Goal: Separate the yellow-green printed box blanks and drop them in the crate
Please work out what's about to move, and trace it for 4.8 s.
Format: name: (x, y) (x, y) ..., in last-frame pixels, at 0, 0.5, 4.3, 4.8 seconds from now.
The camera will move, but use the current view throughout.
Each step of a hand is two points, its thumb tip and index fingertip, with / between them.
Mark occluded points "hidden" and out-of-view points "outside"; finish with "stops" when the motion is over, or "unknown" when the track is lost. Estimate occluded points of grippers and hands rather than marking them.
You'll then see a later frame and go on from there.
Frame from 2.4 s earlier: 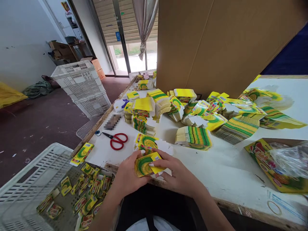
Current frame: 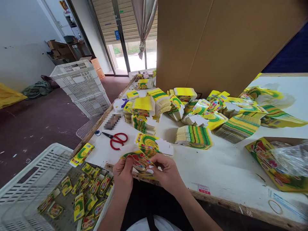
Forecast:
yellow-green printed box blank: (138, 160) (146, 162) hidden hidden
yellow-green printed box blank: (150, 143) (150, 143) (155, 164) (151, 164)
left hand: (131, 155)/(135, 155) (150, 174)/(144, 154) (152, 179)/(155, 159) unknown
right hand: (151, 164)/(150, 166) (154, 163)/(158, 144) (152, 165)/(148, 151) unknown

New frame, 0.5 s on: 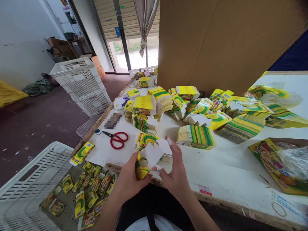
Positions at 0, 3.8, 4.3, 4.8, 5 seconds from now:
yellow-green printed box blank: (148, 140) (155, 165) (152, 165) (148, 164) (114, 160)
left hand: (150, 175)/(144, 154) (152, 180)/(155, 159) unknown
right hand: (154, 164)/(158, 144) (152, 165)/(148, 151) unknown

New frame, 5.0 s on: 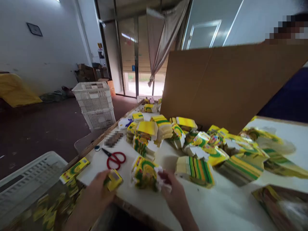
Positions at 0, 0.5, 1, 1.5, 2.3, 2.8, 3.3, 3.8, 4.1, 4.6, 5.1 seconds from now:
yellow-green printed box blank: (148, 169) (146, 168) (134, 178) (142, 189) (150, 205) (145, 199) (147, 201) (102, 187) hidden hidden hidden
yellow-green printed box blank: hidden hidden (150, 168) (150, 168) (150, 168) (150, 168) (150, 168) (150, 168) (145, 169) (121, 186) (143, 190)
left hand: (113, 191)/(113, 176) (130, 186)/(127, 177) (124, 177)/(134, 171) (137, 181)/(137, 177) (151, 212)/(152, 185) (149, 207)/(143, 180) (146, 217)/(147, 183) (111, 193)/(104, 177) (125, 203)/(122, 188) (109, 183)/(130, 181) (130, 194)/(125, 169)
right hand: (160, 186)/(157, 174) (157, 180)/(155, 168) (144, 196)/(148, 175) (152, 192)/(151, 189) (154, 196)/(144, 186) (151, 211)/(139, 194) (155, 216)/(142, 209) (156, 183)/(154, 170) (155, 180)/(155, 168) (128, 219)/(133, 190) (157, 195)/(150, 195)

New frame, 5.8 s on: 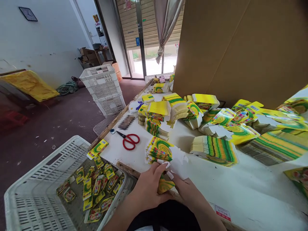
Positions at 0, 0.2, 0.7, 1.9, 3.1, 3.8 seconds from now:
yellow-green printed box blank: (165, 181) (164, 179) (157, 178) hidden hidden hidden
yellow-green printed box blank: (162, 148) (162, 148) (162, 148) (146, 165) (165, 178) (157, 169)
left hand: (170, 196)/(167, 166) (166, 192)/(165, 166) (159, 189)/(155, 166) unknown
right hand: (169, 168)/(159, 160) (164, 174)/(158, 159) (168, 184)/(155, 171) (157, 182)/(159, 160) (167, 171)/(167, 155) (171, 177)/(160, 162)

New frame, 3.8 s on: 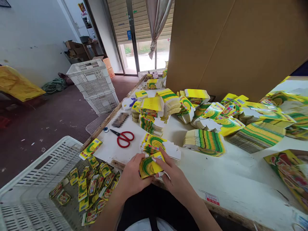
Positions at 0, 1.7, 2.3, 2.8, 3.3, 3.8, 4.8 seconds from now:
yellow-green printed box blank: (156, 143) (141, 162) (149, 161) (159, 175) (153, 176) (152, 172) hidden
yellow-green printed box blank: hidden (157, 144) (157, 144) (157, 144) (157, 144) (157, 144) (153, 150)
right hand: (165, 172)/(154, 158) (154, 174)/(153, 167) (161, 164)/(157, 164) (162, 167)/(170, 148) (156, 176)/(149, 157) (161, 179)/(152, 175) (160, 164)/(163, 147)

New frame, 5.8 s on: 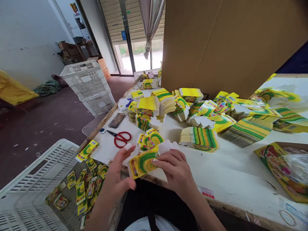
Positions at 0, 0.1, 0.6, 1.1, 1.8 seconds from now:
yellow-green printed box blank: (145, 162) (146, 168) (152, 171) (156, 170) (151, 168)
left hand: (137, 180)/(132, 147) (152, 183)/(145, 156) (156, 179)/(150, 159) (158, 179)/(153, 158) (154, 173)/(153, 157)
right hand: (160, 164)/(151, 165) (157, 170)/(147, 169) (161, 162)/(147, 156) (167, 159)/(149, 156) (153, 172)/(148, 155)

